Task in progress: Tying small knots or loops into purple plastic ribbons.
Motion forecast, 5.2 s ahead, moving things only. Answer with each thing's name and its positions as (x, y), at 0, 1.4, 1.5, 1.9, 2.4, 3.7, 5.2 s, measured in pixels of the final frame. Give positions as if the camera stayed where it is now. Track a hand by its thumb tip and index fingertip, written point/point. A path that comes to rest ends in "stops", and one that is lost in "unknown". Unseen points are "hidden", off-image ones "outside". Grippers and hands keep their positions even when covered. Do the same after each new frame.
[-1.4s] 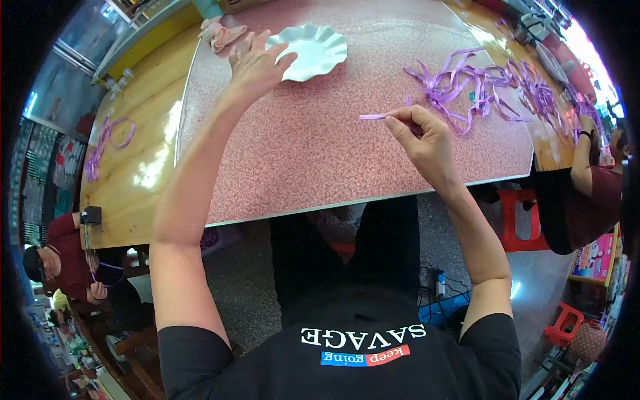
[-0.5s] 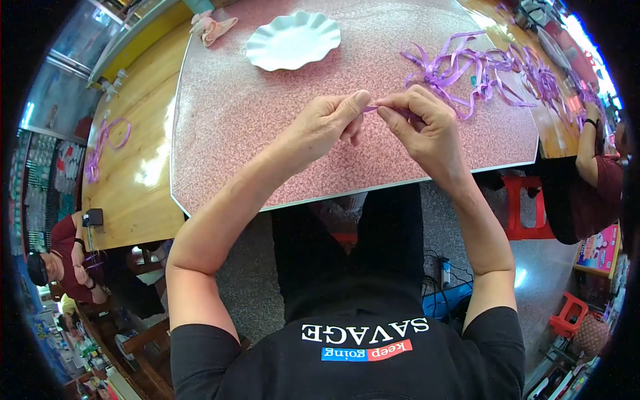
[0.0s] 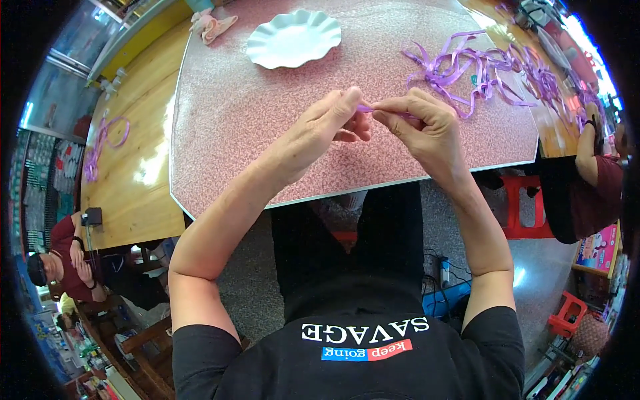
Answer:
left hand: (356, 94)/(366, 121) (365, 134)/(362, 131) (362, 130)/(356, 126) (336, 108)/(345, 113) (354, 125)/(354, 119) (347, 121)/(343, 117) (348, 126)/(342, 122)
right hand: (380, 119)/(377, 105) (372, 111)/(368, 125) (371, 111)/(365, 122) (362, 127)/(363, 121) (364, 127)/(367, 118) (360, 114)/(355, 116) (361, 124)/(356, 120)

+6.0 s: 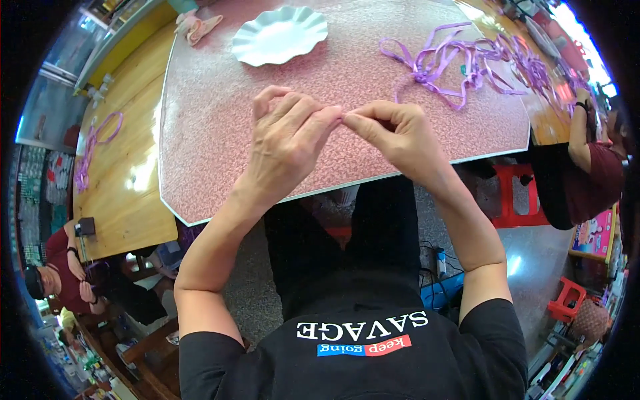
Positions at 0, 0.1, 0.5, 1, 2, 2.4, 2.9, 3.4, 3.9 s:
long purple ribbon: (422, 75) (424, 76) (427, 76) (438, 75) (380, 85) (383, 81) (388, 76) (363, 101) (404, 67)
left hand: (336, 123)/(339, 111) (332, 128)/(332, 121) (317, 154)/(316, 150) (395, 120)/(403, 101) (290, 107)/(290, 106) (316, 127)/(316, 117) (323, 117)/(319, 120) (288, 49)/(277, 43) (347, 63)/(341, 115)
right hand: (353, 123)/(350, 122) (351, 129)/(349, 123) (343, 152)/(341, 141) (388, 122)/(375, 108) (505, 78)/(513, 66) (361, 121)/(348, 113) (326, 122)/(315, 100) (360, 91)/(359, 88) (363, 97)/(361, 88)

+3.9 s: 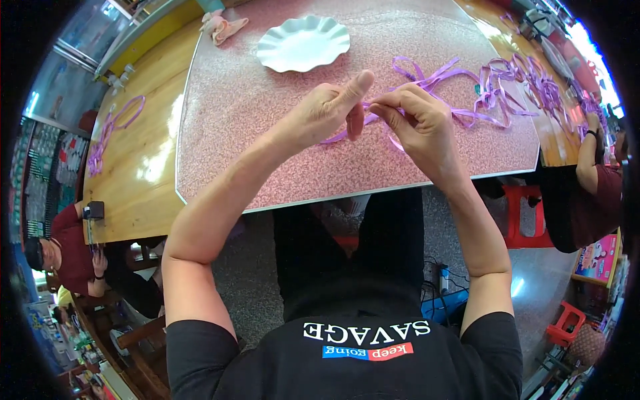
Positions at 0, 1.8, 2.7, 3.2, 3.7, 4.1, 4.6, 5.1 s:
long purple ribbon: (420, 85) (409, 94) stops
left hand: (367, 78)/(357, 127) (335, 133)/(343, 127) (361, 141)/(355, 137) (338, 116)/(349, 119) (347, 130)/(346, 121) (346, 125)/(344, 119) (345, 129)/(345, 118) (340, 127)/(339, 118)
right hand: (380, 111)/(378, 102) (361, 119)/(360, 120) (367, 121)/(361, 126) (361, 134)/(360, 122) (360, 132)/(361, 123) (357, 119)/(358, 116) (363, 118)/(355, 125) (360, 118)/(353, 125)

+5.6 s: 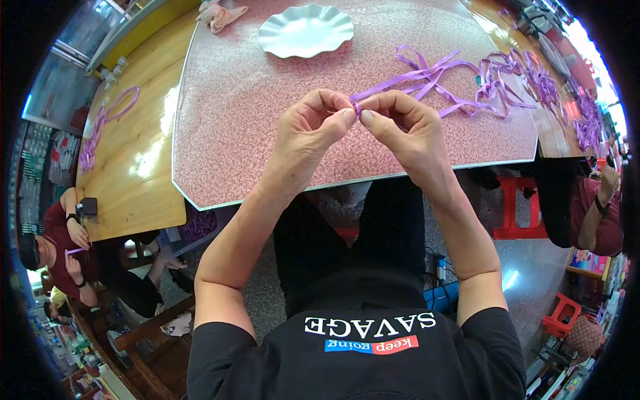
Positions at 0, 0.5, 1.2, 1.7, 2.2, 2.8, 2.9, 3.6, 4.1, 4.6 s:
long purple ribbon: (412, 77) (412, 77) (411, 80) (408, 79) (411, 78) (410, 78) (413, 79) (418, 98) (397, 99) (408, 92)
left hand: (350, 112)/(350, 108) (353, 117)/(355, 113) (350, 120)/(354, 118) (355, 125)/(351, 110) (352, 121)/(350, 113) (352, 126)/(351, 109) (359, 127)/(359, 109) (282, 167)/(282, 174) (254, 135)/(243, 111) (392, 148)/(398, 130)
right hand: (366, 115)/(359, 108) (370, 122)/(366, 113) (363, 125)/(363, 120) (371, 115)/(365, 112) (371, 120)/(365, 115) (377, 120)/(369, 118) (374, 121)/(368, 120) (326, 164)/(334, 157) (431, 121)/(430, 110) (413, 150)/(412, 139)

